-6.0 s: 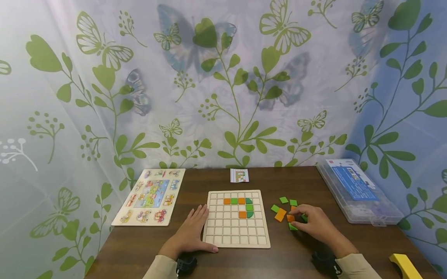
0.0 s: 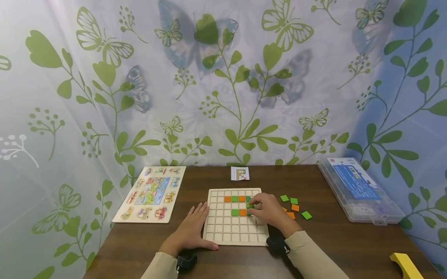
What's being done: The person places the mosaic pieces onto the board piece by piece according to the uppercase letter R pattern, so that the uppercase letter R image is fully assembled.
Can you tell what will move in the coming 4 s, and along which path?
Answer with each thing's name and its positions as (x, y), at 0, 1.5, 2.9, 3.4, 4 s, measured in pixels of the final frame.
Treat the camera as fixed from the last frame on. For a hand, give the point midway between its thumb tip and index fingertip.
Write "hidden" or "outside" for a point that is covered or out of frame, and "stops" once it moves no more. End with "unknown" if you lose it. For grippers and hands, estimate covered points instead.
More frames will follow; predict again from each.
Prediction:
right hand: (251, 210) (284, 208) (281, 208) stops

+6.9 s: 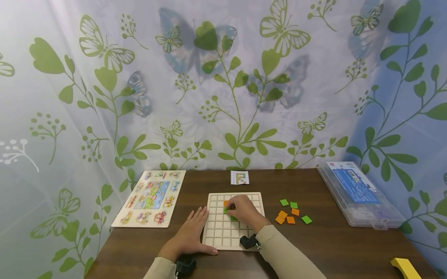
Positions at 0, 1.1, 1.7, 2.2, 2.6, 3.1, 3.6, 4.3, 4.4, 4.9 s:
right hand: (229, 213) (229, 213) (239, 210) (262, 208) (282, 209) (293, 210) (293, 213) (290, 218) stops

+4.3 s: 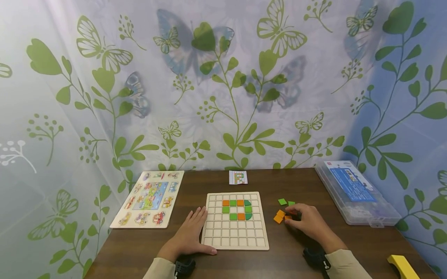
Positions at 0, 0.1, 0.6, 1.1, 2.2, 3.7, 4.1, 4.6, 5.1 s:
orange square mosaic tile: (288, 219) (288, 219) (289, 219) (288, 219) (288, 218) (257, 213) (236, 213) (225, 216) (225, 216)
right hand: (289, 217) (289, 217) (290, 219) (290, 220) (291, 219) (259, 214) (237, 215) (227, 218) (226, 218)

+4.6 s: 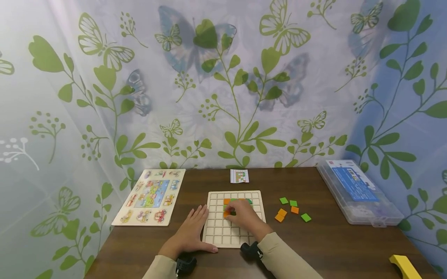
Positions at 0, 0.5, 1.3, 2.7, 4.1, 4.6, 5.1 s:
right hand: (228, 216) (227, 217) (233, 213) (302, 207) (303, 214) stops

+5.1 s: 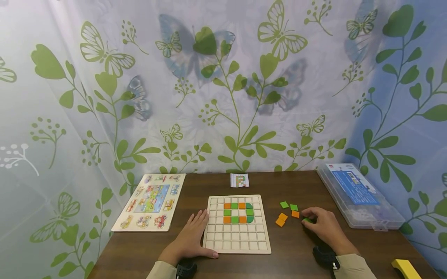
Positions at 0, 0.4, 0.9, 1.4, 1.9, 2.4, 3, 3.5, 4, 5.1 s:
green square mosaic tile: (308, 220) (307, 219) (304, 219) (292, 214) (274, 212) (259, 213) (245, 217) (233, 223) (227, 225) (227, 225)
right hand: (306, 220) (306, 219) (303, 219) (292, 214) (273, 212) (257, 214) (241, 219) (230, 225) (224, 228) (225, 228)

